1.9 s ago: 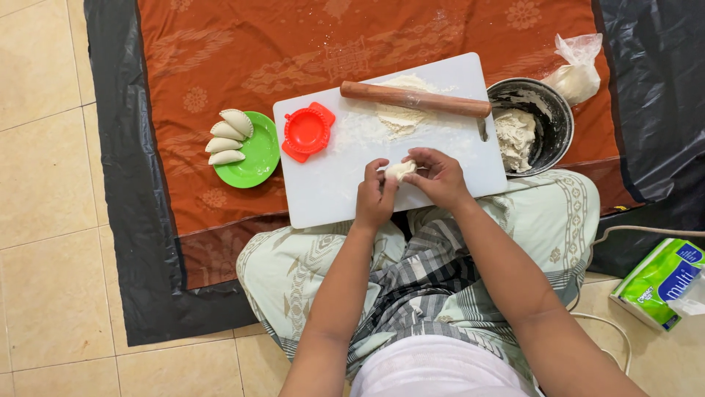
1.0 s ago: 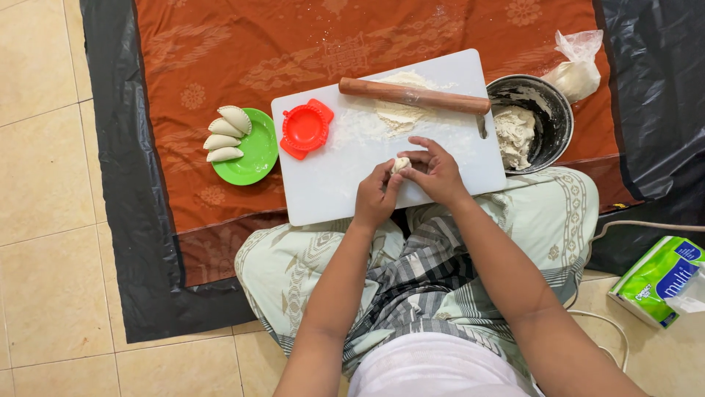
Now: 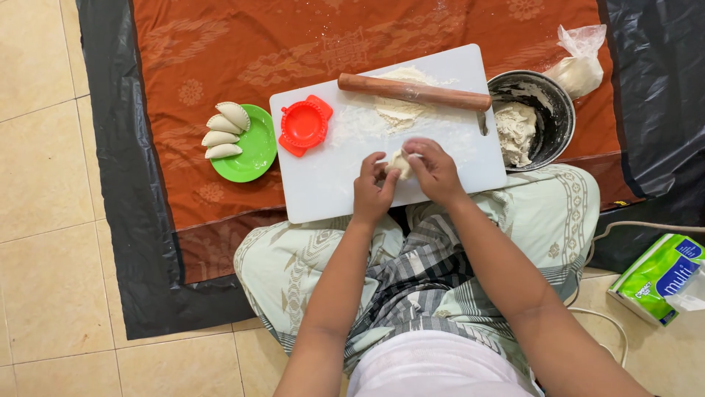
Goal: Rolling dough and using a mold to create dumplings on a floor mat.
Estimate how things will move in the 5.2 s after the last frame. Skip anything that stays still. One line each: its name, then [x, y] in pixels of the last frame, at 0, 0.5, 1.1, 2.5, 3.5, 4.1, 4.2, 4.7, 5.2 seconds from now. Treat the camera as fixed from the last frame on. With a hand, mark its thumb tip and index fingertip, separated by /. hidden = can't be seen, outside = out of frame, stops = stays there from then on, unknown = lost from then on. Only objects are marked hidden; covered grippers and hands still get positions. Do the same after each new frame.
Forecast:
left hand: [398, 172]/[383, 156] [392, 175]/[376, 153] [393, 174]/[389, 162] [403, 171]/[398, 173] [407, 173]/[394, 175] [418, 188]/[404, 159] [415, 184]/[399, 159] [402, 171]/[397, 171] [394, 169]/[387, 162]
right hand: [406, 157]/[403, 149] [396, 177]/[398, 159] [399, 175]/[399, 154] [401, 171]/[402, 149] [398, 184]/[402, 159] [412, 170]/[417, 141] [411, 168]/[413, 149] [403, 179]/[403, 166] [406, 168]/[404, 143]

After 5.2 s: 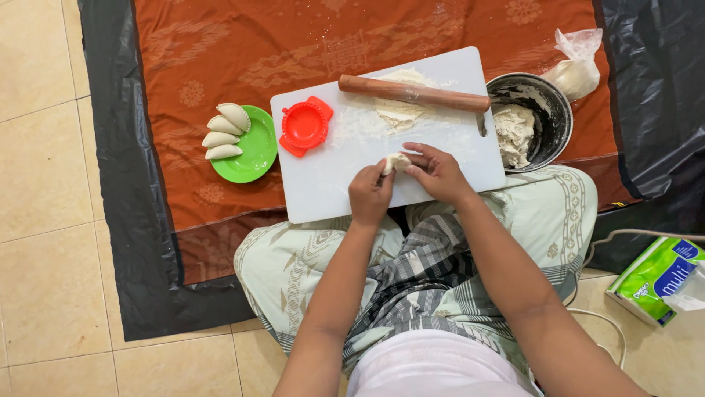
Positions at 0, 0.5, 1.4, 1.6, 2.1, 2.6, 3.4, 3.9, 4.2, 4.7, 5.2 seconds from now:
left hand: [394, 169]/[387, 162] [401, 183]/[398, 161] [399, 165]/[402, 172] [392, 166]/[400, 166] [397, 176]/[404, 168] [396, 182]/[398, 160] [410, 188]/[403, 165] [398, 171]/[403, 181] [404, 180]/[387, 185] [399, 179]/[392, 158] [395, 174]/[393, 165]
right hand: [405, 168]/[403, 144] [397, 178]/[399, 158] [402, 170]/[405, 158] [398, 170]/[396, 162] [403, 184]/[403, 157] [402, 171]/[408, 163] [408, 175]/[410, 163] [397, 190]/[401, 157] [398, 183]/[401, 168] [410, 186]/[409, 151] [411, 170]/[410, 159]

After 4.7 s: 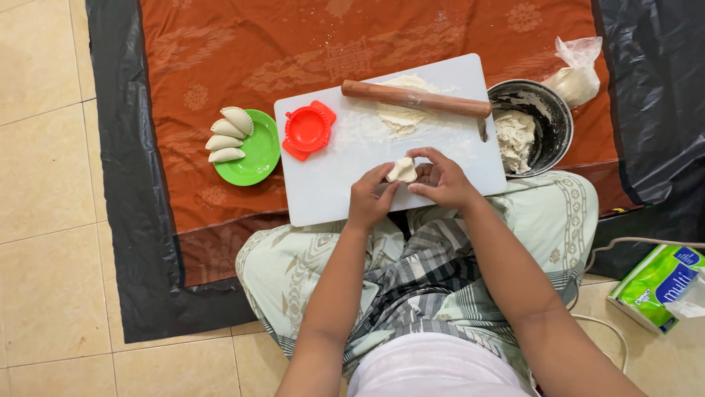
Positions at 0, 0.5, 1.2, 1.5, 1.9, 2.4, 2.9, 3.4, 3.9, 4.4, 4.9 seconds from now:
small ball of white dough: [403, 171] [400, 173] [403, 170] [404, 168] [400, 170] [417, 181] hidden hidden hidden [330, 180] [331, 172]
left hand: [399, 183]/[392, 162] [395, 178]/[393, 169] [412, 185]/[396, 165] [407, 179]/[399, 166] [398, 172]/[385, 152] [424, 214]/[416, 166] [372, 182]/[378, 161] [339, 155]/[352, 174] [331, 162]/[329, 153] [314, 166]/[323, 166] [323, 165]/[320, 157]
right hand: [409, 191]/[409, 155] [411, 174]/[410, 164] [411, 171]/[408, 168] [414, 174]/[415, 164] [402, 184]/[404, 164] [426, 168]/[411, 160] [427, 162]/[432, 158] [382, 184]/[370, 169] [400, 156]/[410, 124] [352, 195]/[365, 158] [392, 169]/[413, 134]

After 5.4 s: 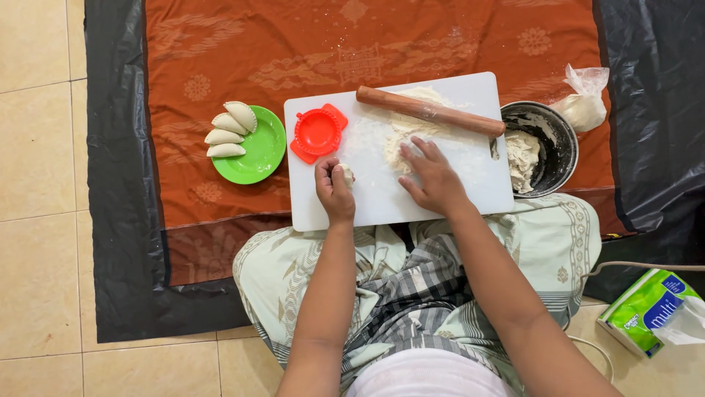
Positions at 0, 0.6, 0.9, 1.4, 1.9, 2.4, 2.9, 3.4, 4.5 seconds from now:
small ball of white dough: [346, 174] [348, 178] [345, 174] [342, 176] [346, 180] [340, 181] [338, 182] [339, 183] [334, 186]
left hand: [337, 166]/[338, 162] [338, 168]/[338, 163] [337, 167]/[336, 163] [329, 165]/[333, 163] [329, 168]/[336, 164] [316, 171]/[326, 165] [311, 173]/[325, 166] [307, 177]/[327, 167] [296, 184]/[318, 170]
right hand: [397, 181]/[401, 148] [373, 193]/[389, 160] [413, 179]/[444, 150] [376, 199]/[400, 159] [418, 175]/[444, 147] [356, 196]/[374, 155] [403, 182]/[421, 148] [415, 181]/[432, 144] [364, 229]/[360, 189]

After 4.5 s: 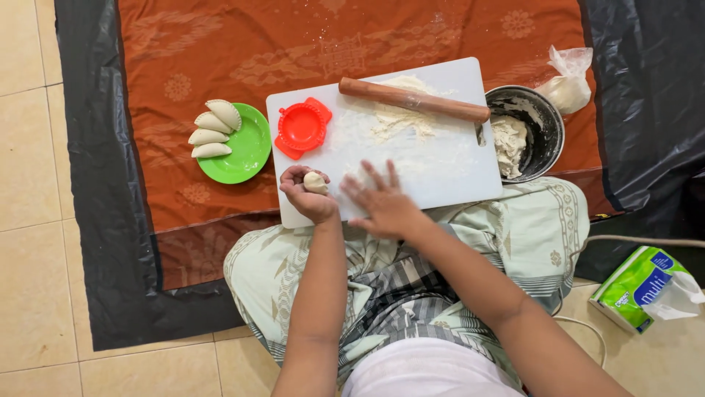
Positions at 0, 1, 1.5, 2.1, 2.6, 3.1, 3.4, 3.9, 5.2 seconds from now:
left hand: [276, 183]/[298, 168] [281, 178]/[305, 167] [283, 178]/[304, 167] [285, 176]/[305, 170] [295, 168]/[306, 167] [305, 174]/[305, 167] [308, 178]/[306, 166] [310, 179]/[305, 164] [303, 181]/[299, 165]
right hand: [348, 224]/[343, 185] [363, 217]/[366, 177] [344, 217]/[344, 180] [346, 201]/[363, 158] [417, 173]/[448, 140] [363, 211]/[372, 173] [369, 201]/[393, 163] [423, 189]/[443, 156] [359, 216]/[368, 178]

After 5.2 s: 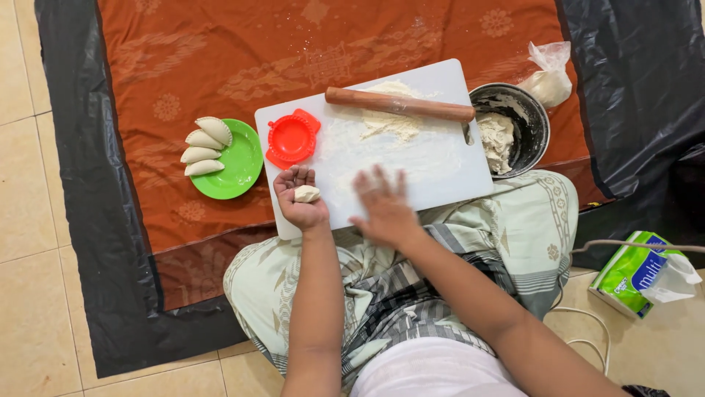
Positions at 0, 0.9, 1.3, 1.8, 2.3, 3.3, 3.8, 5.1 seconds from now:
right hand: [350, 219]/[356, 181] [381, 181]/[406, 149] [350, 206]/[357, 173] [356, 188]/[380, 152] [343, 211]/[347, 169] [375, 180]/[379, 145] [370, 169]/[406, 137] [394, 171]/[415, 136]

